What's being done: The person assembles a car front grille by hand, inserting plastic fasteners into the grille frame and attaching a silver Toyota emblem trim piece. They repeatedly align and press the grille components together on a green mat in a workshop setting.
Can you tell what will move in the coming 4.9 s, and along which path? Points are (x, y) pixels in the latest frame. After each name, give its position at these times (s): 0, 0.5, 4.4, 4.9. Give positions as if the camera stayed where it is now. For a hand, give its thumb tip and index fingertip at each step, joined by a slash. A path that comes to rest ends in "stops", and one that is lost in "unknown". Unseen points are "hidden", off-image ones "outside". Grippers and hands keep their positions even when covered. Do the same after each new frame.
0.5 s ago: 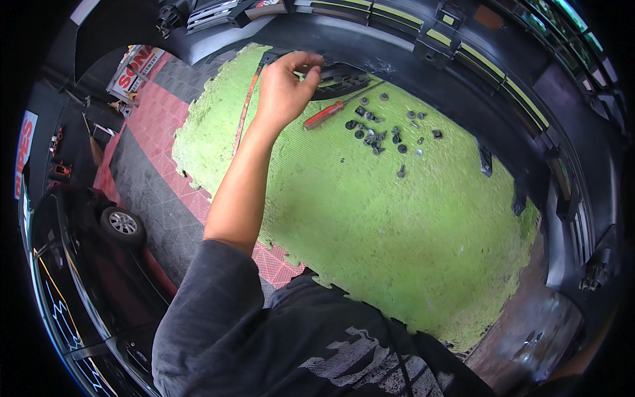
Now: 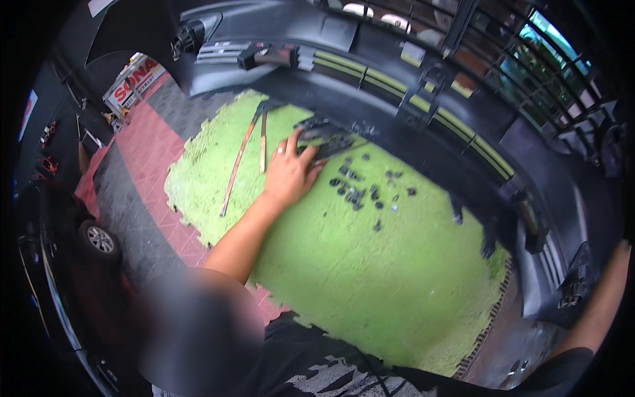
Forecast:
ribbed black plastic bracket: (332, 147) (332, 144) (271, 155) (289, 145)
smooth black plastic bracket: (319, 131) (323, 131) (266, 132) (274, 125)
long orange flat strip: (239, 159) (239, 159) (246, 128) (241, 143)
short wooden stick: (263, 144) (263, 144) hidden (229, 157)
left hand: (317, 165)/(314, 148) (316, 166)/(313, 145) (273, 171)/(263, 137) (297, 153)/(293, 130)

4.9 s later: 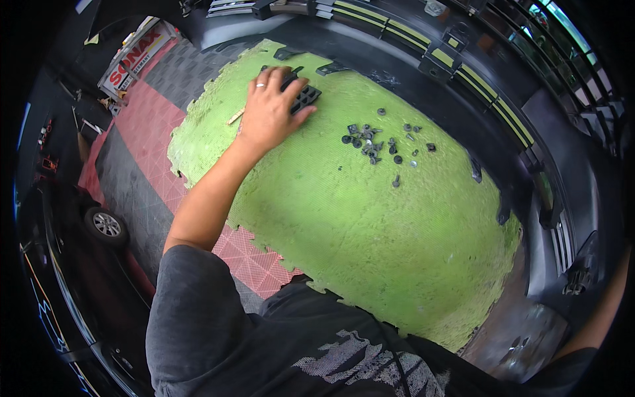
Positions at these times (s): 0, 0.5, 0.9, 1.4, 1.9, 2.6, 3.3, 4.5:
ribbed black plastic bracket: (303, 98) (291, 108) stops
smooth black plastic bracket: (285, 79) (272, 93) (272, 93) (272, 93) (272, 93) (272, 93) (272, 93) hidden
long orange flat strip: (248, 101) (244, 118) (244, 118) (244, 118) (244, 118) (244, 118) (244, 118) hidden
small metal screw: hidden hidden (362, 128) (333, 110) (300, 133) (307, 121) outside hidden
left hand: (311, 108)/(306, 84) (360, 131)/(360, 125) (357, 130)/(363, 129) (332, 108)/(341, 111) (297, 128)/(302, 136) (302, 127)/(310, 116) outside unknown

